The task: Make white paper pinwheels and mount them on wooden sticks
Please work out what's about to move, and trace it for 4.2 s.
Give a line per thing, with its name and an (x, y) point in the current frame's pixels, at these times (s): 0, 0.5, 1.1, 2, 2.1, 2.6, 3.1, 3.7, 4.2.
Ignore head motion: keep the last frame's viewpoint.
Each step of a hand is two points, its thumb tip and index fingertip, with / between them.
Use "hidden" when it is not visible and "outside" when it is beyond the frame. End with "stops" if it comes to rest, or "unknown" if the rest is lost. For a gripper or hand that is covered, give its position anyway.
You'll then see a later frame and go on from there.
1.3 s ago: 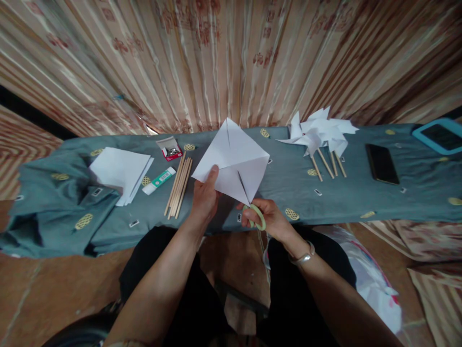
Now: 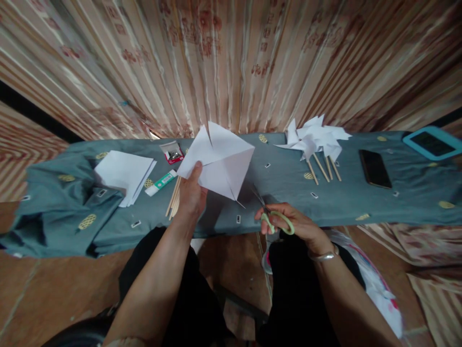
white paper square with diagonal slits: (218, 160) (251, 194) (259, 179) (215, 154) (213, 153) (220, 156) stops
scissors with light green handles: (268, 212) (296, 185) (290, 184) (254, 198) (249, 203) (248, 205) stops
left hand: (205, 160)/(199, 156) (239, 184)/(235, 182) (228, 170)/(245, 176) (215, 161)/(206, 157) (214, 160)/(204, 154) (220, 164)/(215, 161) (222, 166)/(217, 160) (220, 166)/(217, 164) (219, 166)/(216, 165)
right hand: (266, 217)/(258, 221) (284, 191)/(280, 187) (273, 187)/(276, 184) (248, 199)/(241, 202) (244, 211)/(239, 212) (241, 213)/(239, 216) (240, 213)/(240, 217) (239, 217)/(239, 217) (239, 218)/(239, 217)

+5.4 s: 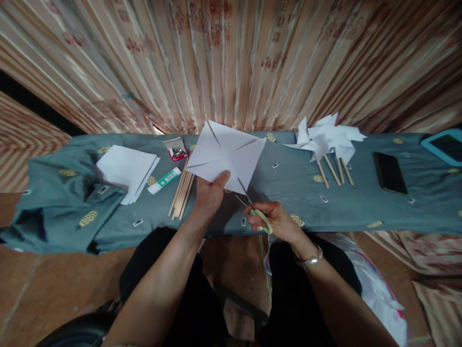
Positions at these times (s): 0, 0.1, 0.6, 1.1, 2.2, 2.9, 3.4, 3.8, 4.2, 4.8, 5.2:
white paper square with diagonal slits: (226, 156) (227, 156) (236, 163) (234, 163) (242, 168) (239, 167) (240, 168) (227, 160) (214, 164) (210, 166) (212, 169)
scissors with light green handles: (254, 209) (254, 209) (255, 207) (254, 207) (258, 208) (257, 206) (258, 211) (271, 219) (295, 195) (291, 192) (291, 188)
left hand: (232, 170)/(225, 162) (233, 171)/(226, 164) (239, 178)/(233, 174) (238, 178)/(232, 173) (243, 184)/(236, 181) (243, 184)/(236, 179) (243, 184)/(236, 181) (232, 173)/(221, 163) (222, 175)/(210, 161) (217, 178)/(210, 168) (220, 181)/(211, 169)
right hand: (245, 224)/(245, 218) (245, 224)/(245, 219) (244, 219)/(244, 216) (244, 221)/(245, 216) (244, 217)/(246, 216) (243, 215)/(248, 217) (244, 223)/(248, 220) (254, 230)/(256, 224) (289, 200)/(303, 187) (291, 197)/(295, 185) (291, 197)/(292, 184)

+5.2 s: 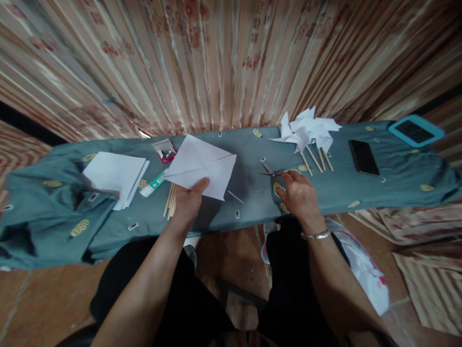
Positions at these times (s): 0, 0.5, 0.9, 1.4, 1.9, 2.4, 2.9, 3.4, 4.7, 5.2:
white paper square with diagonal slits: (202, 167) (205, 166) (208, 168) (232, 189) (228, 188) (227, 191) stops
thin white paper sliver: (235, 197) (235, 197) (238, 192) (275, 172) stops
left hand: (210, 178)/(201, 168) (213, 176)/(204, 166) (216, 176)/(207, 165) (234, 194)/(229, 190) (225, 200)/(233, 191) (230, 203)/(234, 194) (230, 204)/(235, 194) (231, 202)/(236, 191) (178, 184)/(182, 177) (151, 192)/(151, 185)
right hand: (279, 187)/(279, 175) (240, 202)/(238, 188) (249, 193)/(243, 186) (287, 175)/(281, 170) (240, 183)/(244, 167) (243, 182)/(245, 167) (260, 179)/(262, 164) (261, 174)/(260, 163) (226, 181)/(221, 176) (230, 176)/(224, 174)

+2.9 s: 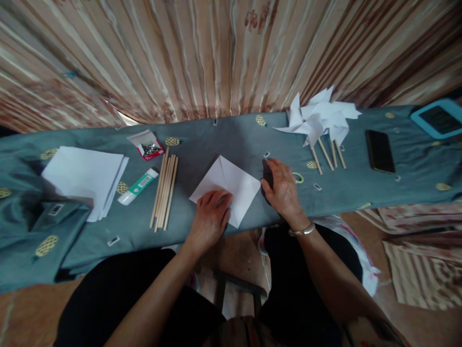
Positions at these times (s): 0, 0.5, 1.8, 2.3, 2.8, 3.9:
green and white glue stick: (139, 186) (139, 186) (139, 186) (140, 186) (206, 181) (260, 172)
white glue stick cap: (125, 198) (125, 198) (125, 198) (125, 198) (190, 195) (193, 171)
left hand: (228, 210)/(233, 198) (229, 210)/(235, 195) (162, 194)/(168, 182) (132, 199)/(131, 190) (198, 199)/(195, 191) (191, 174)/(198, 165)
right hand: (263, 179)/(265, 162) (265, 176)/(264, 162) (223, 185)/(218, 178) (228, 179)/(220, 175) (221, 189)/(215, 178) (263, 161)/(253, 170)

